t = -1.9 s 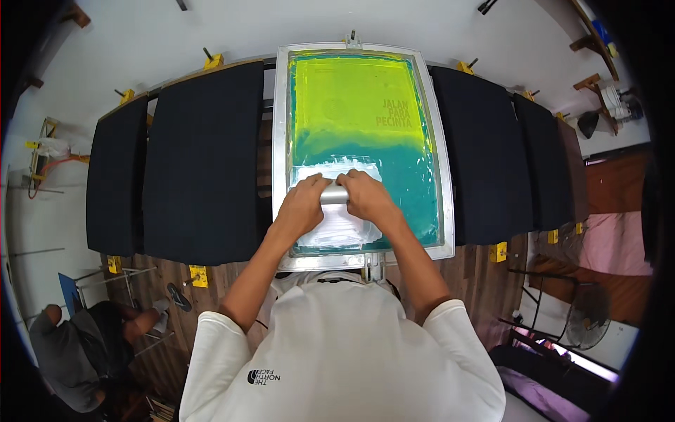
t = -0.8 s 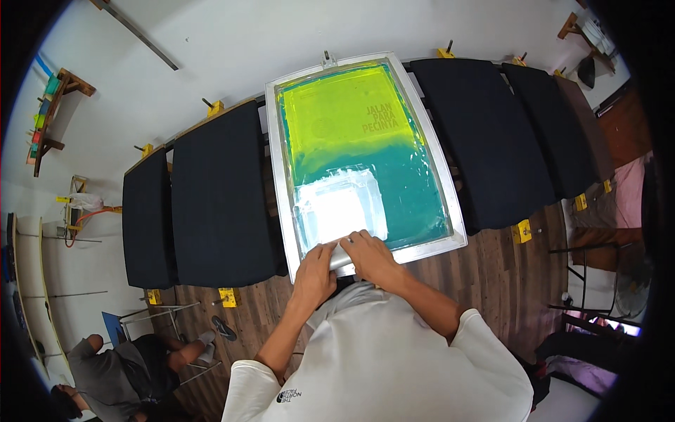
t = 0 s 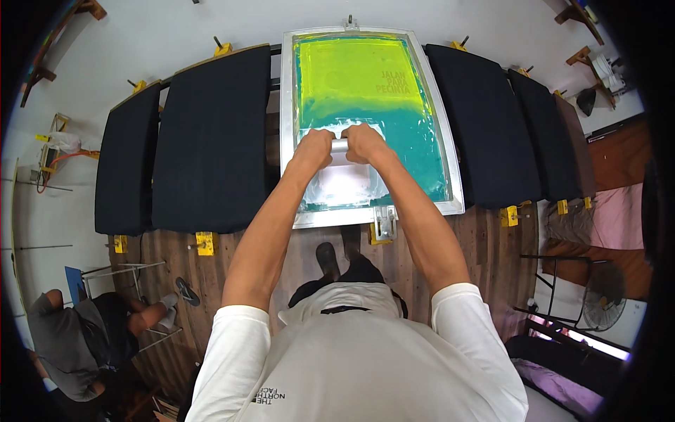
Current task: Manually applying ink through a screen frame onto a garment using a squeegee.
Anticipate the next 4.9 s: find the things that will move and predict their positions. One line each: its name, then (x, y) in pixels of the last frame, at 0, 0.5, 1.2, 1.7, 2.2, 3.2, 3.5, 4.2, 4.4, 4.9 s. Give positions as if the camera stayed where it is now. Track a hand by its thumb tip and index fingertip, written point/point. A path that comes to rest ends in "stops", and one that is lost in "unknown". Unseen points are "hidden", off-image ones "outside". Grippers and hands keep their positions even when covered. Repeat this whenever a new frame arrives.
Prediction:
small aluminum squeegee with yellow blade: (339, 145) (350, 192) (346, 204) (344, 190) (341, 165) (341, 169) (343, 185) (344, 186) (343, 180) (344, 190)
left hand: (320, 153)/(332, 141) (331, 198)/(336, 191) (331, 217)/(346, 196) (325, 206)/(339, 186) (323, 173)/(336, 157) (321, 185)/(337, 162) (325, 201)/(340, 173) (324, 203)/(341, 176) (324, 197)/(341, 171) (324, 206)/(340, 182)
right hand: (352, 154)/(347, 147) (363, 197)/(354, 187) (364, 212)/(353, 194) (362, 202)/(351, 185) (358, 171)/(348, 157) (359, 181)/(346, 159) (363, 193)/(350, 171) (362, 194)/(350, 179) (363, 194)/(350, 171) (364, 202)/(349, 179)

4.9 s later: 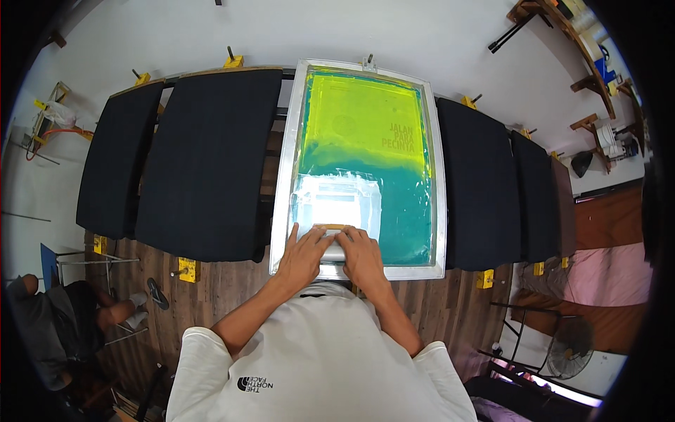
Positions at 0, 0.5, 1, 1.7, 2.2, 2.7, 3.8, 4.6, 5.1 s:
small aluminum squeegee with yellow blade: (333, 244) (333, 239) (332, 247) (333, 253) (335, 251) (334, 261) (338, 220) (338, 234) (337, 250)
left hand: (311, 256)/(330, 235) (310, 256)/(331, 232) (309, 265)/(330, 241) (310, 269)/(330, 247) (312, 270)/(332, 249) (311, 274)/(331, 255) (316, 223)/(333, 210) (317, 242)/(329, 233) (312, 265)/(331, 242)
right hand: (350, 257)/(339, 234) (349, 252)/(339, 231) (347, 258)/(339, 242) (351, 268)/(338, 247) (352, 272)/(340, 248) (349, 273)/(339, 256) (352, 226)/(345, 212) (359, 243)/(348, 232) (353, 263)/(345, 246)

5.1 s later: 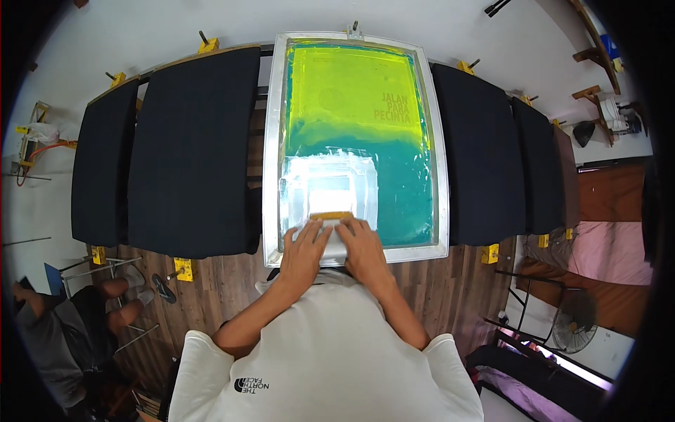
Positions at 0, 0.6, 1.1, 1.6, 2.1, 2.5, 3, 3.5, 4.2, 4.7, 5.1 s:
small aluminum squeegee with yellow blade: (333, 234) (337, 217) (340, 184) (337, 248) (335, 226) (336, 191) (336, 216) (336, 223) (319, 222) (318, 194) (325, 231)
left hand: (308, 252)/(327, 226) (314, 228)/(330, 207) (320, 190)/(329, 184) (318, 249)/(330, 234) (314, 237)/(329, 216) (318, 198)/(331, 188) (315, 221)/(329, 205) (318, 222)/(336, 212) (301, 231)/(318, 206) (302, 202)/(307, 188) (314, 246)/(313, 226)
right hand: (352, 246)/(341, 229) (354, 230)/(344, 209) (353, 190)/(344, 178) (352, 250)/(343, 229) (351, 240)/(343, 218) (351, 195)/(344, 184) (350, 221)/(344, 205) (354, 232)/(347, 215) (331, 229)/(325, 213) (334, 200)/(322, 187) (341, 224)/(324, 220)

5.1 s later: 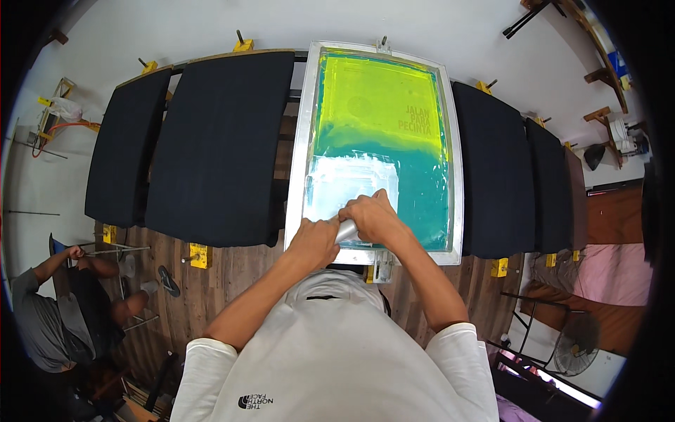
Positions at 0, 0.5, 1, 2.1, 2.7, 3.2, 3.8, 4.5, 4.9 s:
small aluminum squeegee with yellow blade: (345, 230) (349, 205) (341, 213) (364, 182) (366, 237) (355, 200) (353, 202) (352, 193) (351, 232)
left hand: (333, 244)/(334, 224) (332, 210)/(351, 192) (321, 227)/(336, 204) (345, 184)/(356, 177) (346, 237)/(359, 231) (334, 199)/(352, 184) (333, 209)/(354, 189) (331, 197)/(348, 181) (331, 241)/(346, 220)
right hand: (361, 225)/(344, 220) (364, 211)/(359, 197) (356, 224)/(344, 206) (380, 193)/(367, 176) (375, 249)/(371, 231) (369, 211)/(357, 190) (371, 206)/(361, 194) (371, 202)/(358, 185) (366, 244)/(357, 225)

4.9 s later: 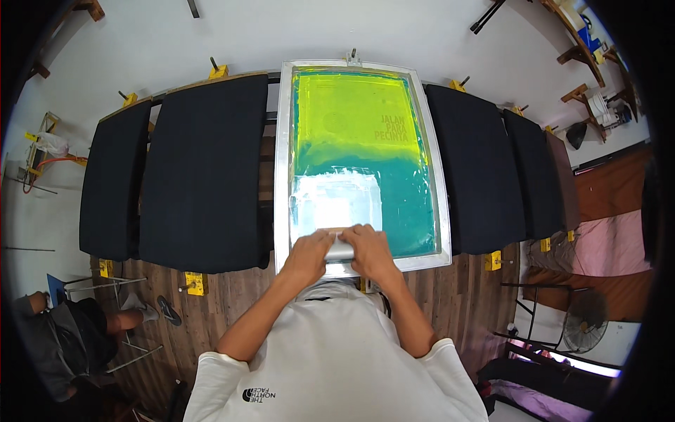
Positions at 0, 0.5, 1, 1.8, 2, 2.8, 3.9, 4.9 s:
small aluminum squeegee with yellow blade: (339, 246) (342, 212) (342, 229) (340, 216) (335, 237) (338, 257) (337, 203) (339, 241)
left hand: (320, 256)/(333, 235) (324, 215)/(339, 202) (325, 236)/(339, 219) (322, 217)/(340, 201) (315, 250)/(334, 227) (316, 271)/(331, 250) (319, 206)/(332, 193) (318, 253)/(333, 232)
right hand: (355, 256)/(344, 238) (356, 217)/(347, 204) (358, 233)/(347, 221) (360, 223)/(350, 204) (352, 250)/(342, 230) (354, 269)/(343, 253) (353, 207)/(342, 196) (355, 249)/(342, 232)

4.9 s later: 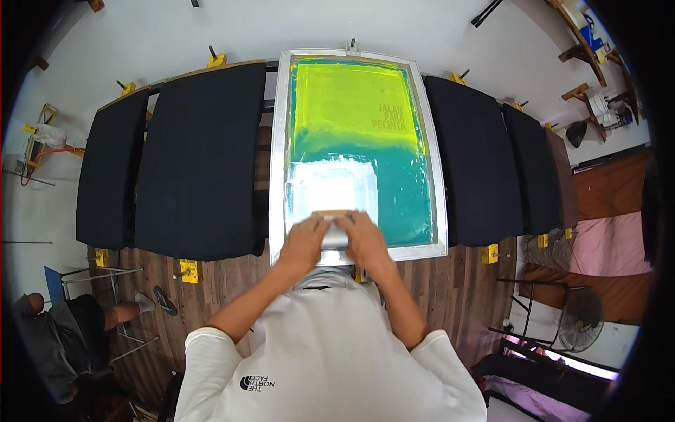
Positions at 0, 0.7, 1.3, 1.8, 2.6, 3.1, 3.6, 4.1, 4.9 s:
small aluminum squeegee with yellow blade: (334, 230) (333, 225) (332, 199) (335, 247) (332, 207) (333, 211) (333, 215) (333, 221) (333, 227)
left hand: (313, 242)/(329, 221) (314, 241)/(328, 216) (313, 203)/(325, 189) (312, 266)/(328, 238) (313, 218)/(326, 197) (314, 224)/(328, 202) (314, 228)/(329, 207) (312, 236)/(329, 212) (310, 243)/(329, 217)
right hand: (350, 239)/(338, 221) (351, 235)/(339, 217) (352, 202)/(337, 187) (354, 260)/(340, 236) (351, 218)/(334, 198) (350, 222)/(336, 203) (352, 227)/(337, 205) (351, 232)/(338, 211) (351, 237)/(337, 217)

